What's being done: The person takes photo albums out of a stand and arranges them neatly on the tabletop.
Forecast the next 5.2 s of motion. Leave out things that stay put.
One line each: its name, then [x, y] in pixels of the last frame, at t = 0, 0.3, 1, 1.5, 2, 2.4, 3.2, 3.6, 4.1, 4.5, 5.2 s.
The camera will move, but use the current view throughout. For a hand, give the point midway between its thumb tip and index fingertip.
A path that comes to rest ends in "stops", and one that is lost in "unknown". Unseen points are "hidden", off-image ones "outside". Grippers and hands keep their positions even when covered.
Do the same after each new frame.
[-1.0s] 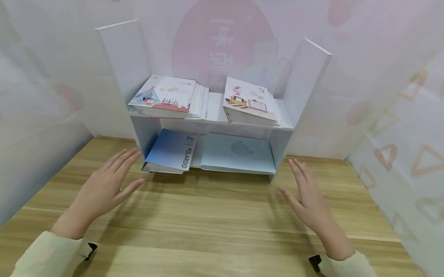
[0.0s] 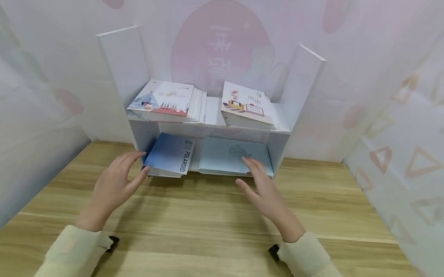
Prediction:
right hand: [233, 168] [219, 165] [196, 166] [188, 169] [184, 167] stops

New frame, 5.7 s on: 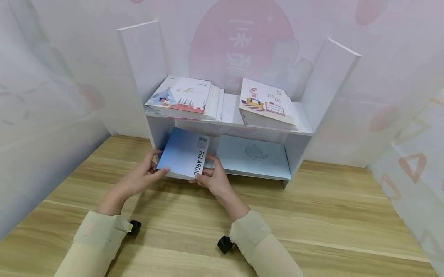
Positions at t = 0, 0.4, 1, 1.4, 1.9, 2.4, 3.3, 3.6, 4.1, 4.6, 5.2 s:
blue Polaroid photo album: [184, 153] [185, 152] [184, 150] [184, 153] [182, 158] [173, 166] [165, 180] [160, 182] [148, 179] [135, 180] [134, 184]
left hand: [161, 159] [161, 158] [159, 157] [159, 160] [156, 165] [148, 172] [139, 187] [134, 189] [120, 188] [106, 187] [108, 190]
right hand: [196, 164] [197, 164] [199, 161] [198, 162] [196, 167] [188, 176] [179, 190] [175, 191] [164, 188] [152, 190] [151, 193]

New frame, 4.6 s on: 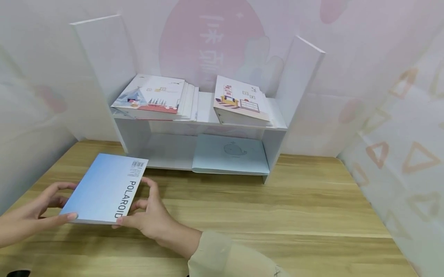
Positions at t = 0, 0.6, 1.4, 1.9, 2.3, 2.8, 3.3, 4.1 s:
blue Polaroid photo album: [106, 189] [104, 193] [100, 199] [98, 202] [101, 205] [102, 207] [105, 209] [111, 208]
left hand: [72, 198] [75, 202] [75, 208] unknown
right hand: [125, 198] [125, 201] [121, 206] [122, 205] [122, 207] [124, 211] [130, 214] [168, 191]

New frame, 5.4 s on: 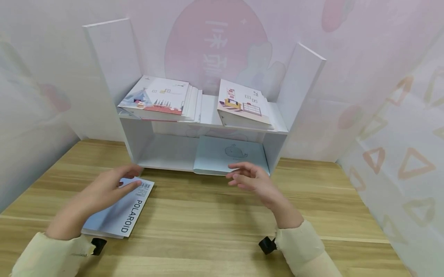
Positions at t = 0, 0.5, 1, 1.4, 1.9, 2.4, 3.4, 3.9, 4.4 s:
left hand: [138, 176] [154, 166] [170, 164] [180, 163] [187, 161] [193, 162] [191, 164] [190, 164] [192, 172]
right hand: [225, 171] [245, 167] [261, 164] [266, 169] [263, 175] [261, 175] [258, 179] stops

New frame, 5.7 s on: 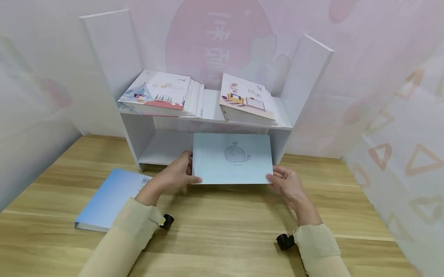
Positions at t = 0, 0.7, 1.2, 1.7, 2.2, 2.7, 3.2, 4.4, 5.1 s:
pale blue whale photo album: [232, 158] [231, 156] [229, 157] [222, 158] [215, 160] [206, 168] [201, 174] [195, 189] [191, 196]
left hand: [191, 166] [189, 164] [186, 164] [178, 164] [170, 168] [163, 176] [157, 182] [150, 192] [148, 202]
right hand: [262, 172] [261, 170] [260, 170] [254, 170] [246, 172] [238, 179] [233, 186] [226, 202] [223, 209]

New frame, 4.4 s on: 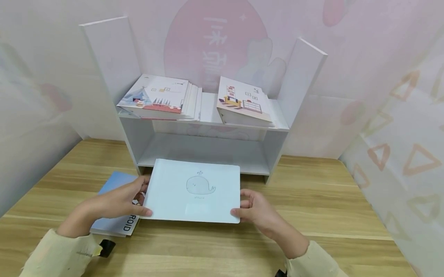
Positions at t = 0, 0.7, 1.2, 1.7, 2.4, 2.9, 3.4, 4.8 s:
pale blue whale photo album: [194, 191] [190, 198] [189, 202] [189, 205] [188, 207] [189, 208] stops
left hand: [150, 194] [148, 204] [145, 210] [143, 215] [143, 214] [142, 217] [145, 209] [160, 172]
right hand: [225, 203] [222, 211] [220, 213] [219, 217] [219, 223] [225, 222] [228, 223] [259, 175]

